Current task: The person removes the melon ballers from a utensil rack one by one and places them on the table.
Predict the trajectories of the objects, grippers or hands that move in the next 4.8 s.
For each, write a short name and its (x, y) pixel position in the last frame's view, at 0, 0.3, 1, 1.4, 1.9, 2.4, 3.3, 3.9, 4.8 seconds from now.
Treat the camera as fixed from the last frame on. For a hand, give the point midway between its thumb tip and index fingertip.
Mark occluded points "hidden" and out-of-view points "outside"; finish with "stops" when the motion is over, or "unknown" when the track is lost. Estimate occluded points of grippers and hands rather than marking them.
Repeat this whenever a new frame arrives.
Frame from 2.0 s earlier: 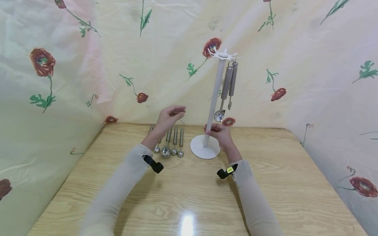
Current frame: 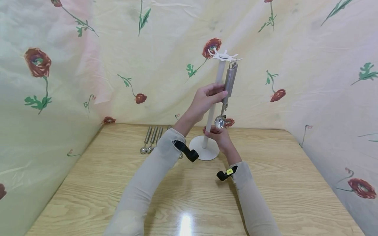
large steel melon baller scoop: (226, 96) (226, 97) (226, 96) (227, 94) (212, 104) (181, 113) (149, 128) (138, 131) (138, 136)
left hand: (232, 88) (233, 86) (234, 84) (234, 82) (220, 92) (188, 102) (157, 116) (145, 119) (146, 124)

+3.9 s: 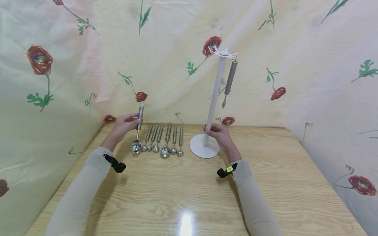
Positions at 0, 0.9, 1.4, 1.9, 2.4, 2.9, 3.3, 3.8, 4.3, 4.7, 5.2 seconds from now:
large steel melon baller scoop: (139, 129) (139, 134) (139, 136) (138, 138) stops
left hand: (146, 117) (146, 122) (146, 125) (146, 129) (147, 130) (148, 130) (148, 131) (148, 131) (148, 130) (148, 122) (183, 102)

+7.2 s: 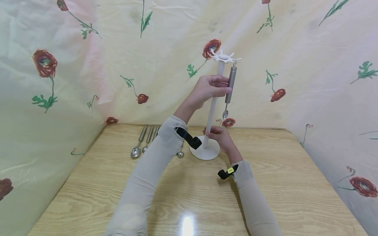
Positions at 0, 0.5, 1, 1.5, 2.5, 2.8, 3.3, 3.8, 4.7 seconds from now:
small steel melon baller: (229, 92) (230, 91) (235, 90) (221, 105) (164, 124) (151, 126) (136, 130) (132, 134) (133, 139)
left hand: (237, 86) (237, 84) (242, 82) (230, 99) (172, 117) (159, 119) (143, 123) (140, 128) (140, 132)

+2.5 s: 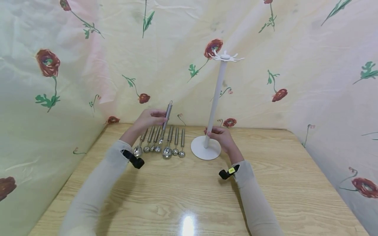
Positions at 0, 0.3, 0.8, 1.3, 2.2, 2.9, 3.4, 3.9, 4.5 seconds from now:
small steel melon baller: (165, 123) (152, 125) (137, 130) (133, 134) (134, 138) stops
left hand: (173, 117) (160, 118) (145, 123) (141, 127) (141, 132) stops

